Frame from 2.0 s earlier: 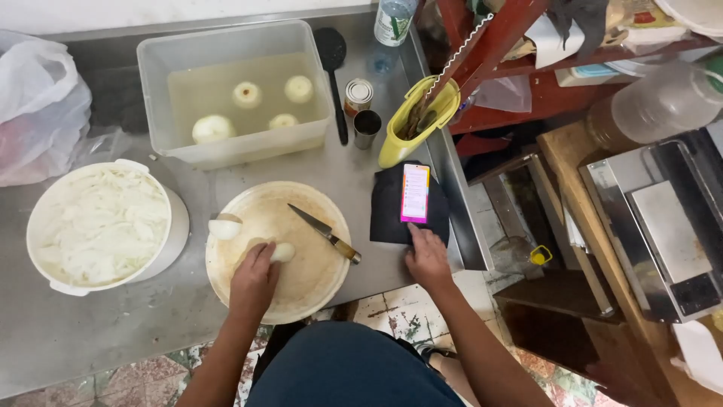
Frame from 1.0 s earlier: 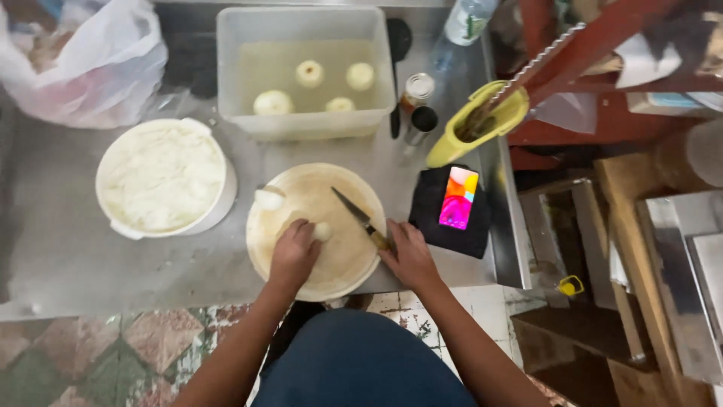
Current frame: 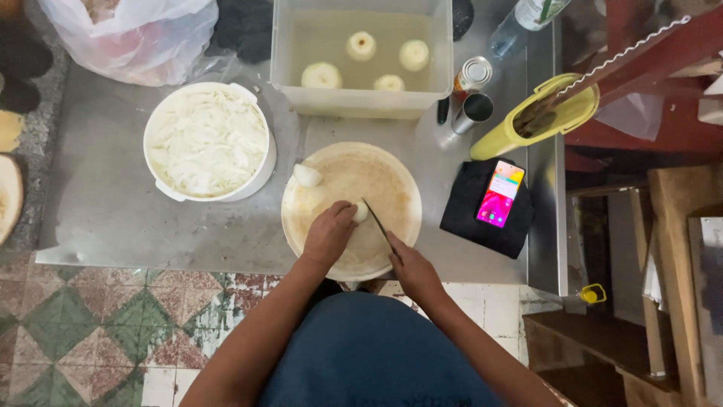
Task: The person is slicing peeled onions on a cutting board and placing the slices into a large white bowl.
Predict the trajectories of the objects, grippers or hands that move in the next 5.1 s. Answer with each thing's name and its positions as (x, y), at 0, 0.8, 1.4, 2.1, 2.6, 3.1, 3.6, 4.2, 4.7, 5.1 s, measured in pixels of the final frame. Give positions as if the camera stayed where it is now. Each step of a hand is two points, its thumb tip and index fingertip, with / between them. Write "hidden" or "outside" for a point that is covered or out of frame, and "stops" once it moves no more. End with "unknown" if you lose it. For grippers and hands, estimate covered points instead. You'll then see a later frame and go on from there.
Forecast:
kitchen knife: (382, 230) (377, 227) (379, 236) (371, 231) (370, 228) (371, 234) (374, 241) (373, 243) (370, 242) (373, 230)
right hand: (391, 254)/(388, 230) (385, 253)/(382, 225) (387, 265)/(384, 239) (379, 258)/(377, 233) (377, 257)/(375, 229) (380, 265)/(380, 237) (382, 272)/(382, 242) (381, 271)/(379, 242) (375, 267)/(374, 238) (380, 257)/(379, 229)

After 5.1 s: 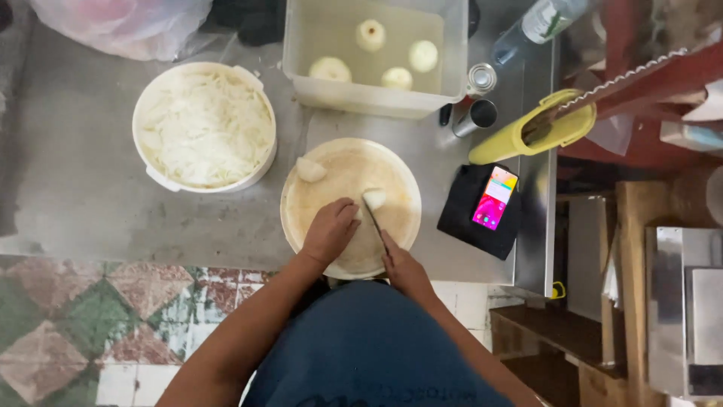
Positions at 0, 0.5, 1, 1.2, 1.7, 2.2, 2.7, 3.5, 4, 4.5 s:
kitchen knife: (377, 230) (382, 228) (379, 230) (389, 234) (391, 235) (391, 236) (391, 238) (375, 233) (383, 238) (382, 241)
right hand: (384, 256)/(383, 229) (398, 256)/(390, 227) (395, 253)/(382, 228) (410, 259)/(394, 234) (411, 260)/(396, 232) (408, 262)/(392, 232) (411, 266)/(396, 236) (395, 261)/(382, 232) (405, 268)/(391, 238) (403, 270)/(391, 241)

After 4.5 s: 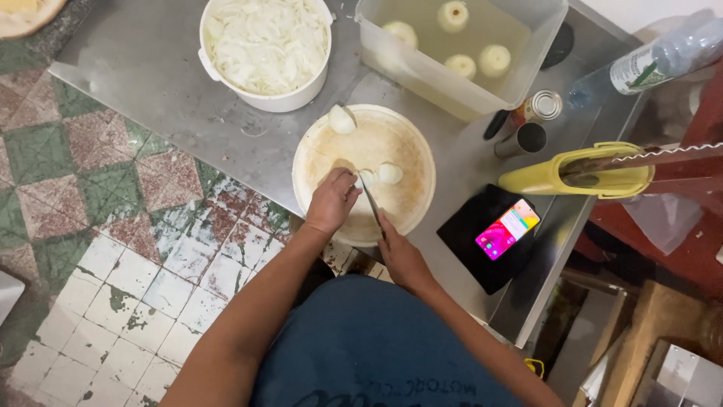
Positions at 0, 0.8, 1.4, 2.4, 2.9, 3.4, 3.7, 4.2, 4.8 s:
kitchen knife: (373, 205) (374, 206) (369, 204) (370, 205) (365, 195) (372, 206) (370, 203) (360, 191) (367, 204)
right hand: (379, 240)/(382, 210) (380, 241)/(382, 210) (371, 233)/(372, 201) (373, 234)/(374, 204) (369, 227)/(371, 196) (378, 241)/(380, 210) (375, 236)/(377, 205) (364, 222)/(366, 193) (373, 239)/(375, 208)

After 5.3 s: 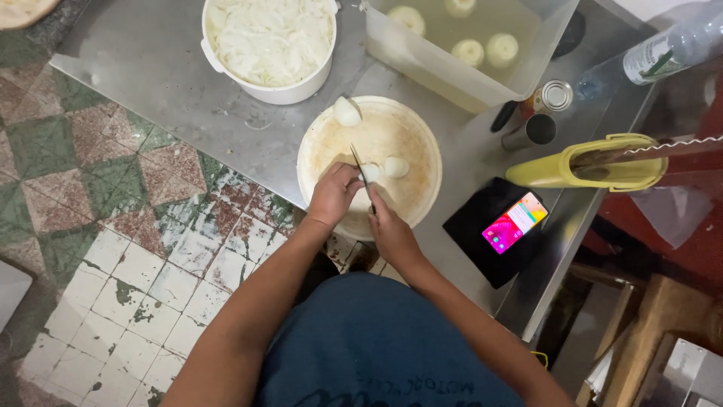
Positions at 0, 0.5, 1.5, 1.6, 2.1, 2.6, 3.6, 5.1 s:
kitchen knife: (364, 179) (377, 208) (388, 200) (386, 199) (380, 191) (376, 189) (429, 208) (399, 199)
peeled onion half: (367, 174) (367, 174) (369, 173) (369, 173) (370, 173) (370, 173) (390, 165) (397, 158)
left hand: (365, 183)/(358, 175) (366, 184)/(363, 168) (367, 192)/(363, 186) (367, 192)/(363, 186) (366, 192)/(362, 187) (365, 193)/(359, 185) (380, 166)/(378, 160) (398, 157)/(393, 157)
right hand: (368, 213)/(371, 184) (387, 239)/(386, 209) (413, 226)/(402, 202) (412, 224)/(400, 203) (401, 214)/(389, 195) (396, 211)/(381, 189) (440, 238)/(436, 214) (390, 228)/(406, 209)

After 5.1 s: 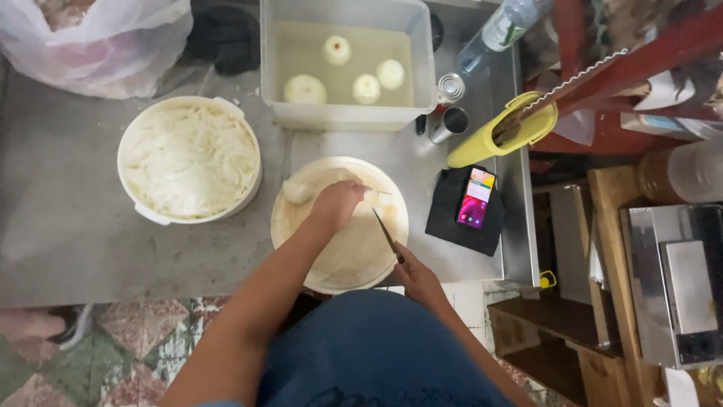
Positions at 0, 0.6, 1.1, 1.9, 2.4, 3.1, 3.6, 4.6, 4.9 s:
kitchen knife: (389, 237) (390, 232) (402, 229) (402, 253) (378, 251) (379, 242) (380, 239) (396, 226) (381, 218)
peeled onion half: (364, 200) (369, 201) (369, 198) (369, 208) (365, 209) (363, 204) (357, 209) (349, 207) (349, 202)
left hand: (364, 199)/(360, 201) (358, 197)/(359, 198) (352, 206)/(355, 199) (373, 195)/(372, 193) (369, 201)/(372, 202) (378, 209)/(380, 210) (369, 206)/(371, 208) (333, 232)/(332, 207) (337, 214)/(339, 207)
right hand: (397, 266)/(398, 241) (393, 256)/(394, 232) (403, 255)/(407, 232) (406, 280)/(406, 257) (387, 270)/(384, 249) (388, 259)/(385, 240) (387, 252)/(382, 233) (403, 249)/(402, 230) (388, 238)/(388, 221)

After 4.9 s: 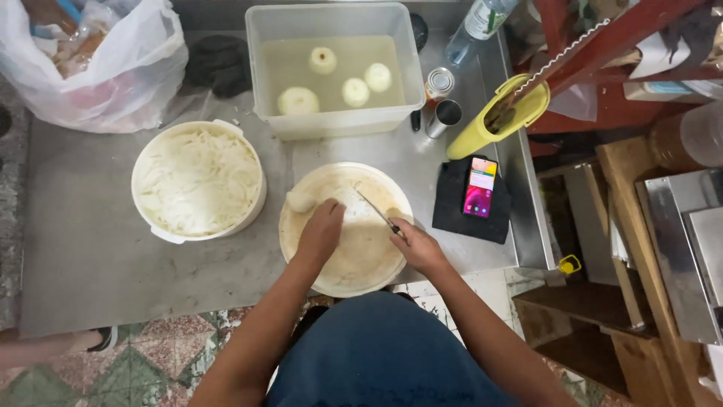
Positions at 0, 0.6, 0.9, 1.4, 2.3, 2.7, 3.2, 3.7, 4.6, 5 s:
kitchen knife: (384, 217) (403, 240) (382, 249) (373, 228) (393, 235) (372, 236) (372, 238) (372, 240) (373, 242) (380, 245)
peeled onion half: (299, 200) (299, 200) (302, 199) (315, 225) (342, 238) stops
left hand: (342, 218)/(343, 211) (340, 190)/(348, 180) (307, 198)/(315, 180) (320, 238)/(312, 217) (353, 253)/(341, 236) stops
right hand: (393, 236)/(391, 220) (424, 252)/(417, 240) (403, 258)/(396, 245) (390, 238)/(385, 225) (412, 255)/(404, 236) (389, 252)/(376, 236) (392, 256)/(377, 238) (392, 257)/(378, 238) (394, 260)/(380, 241) (402, 264)/(388, 243)

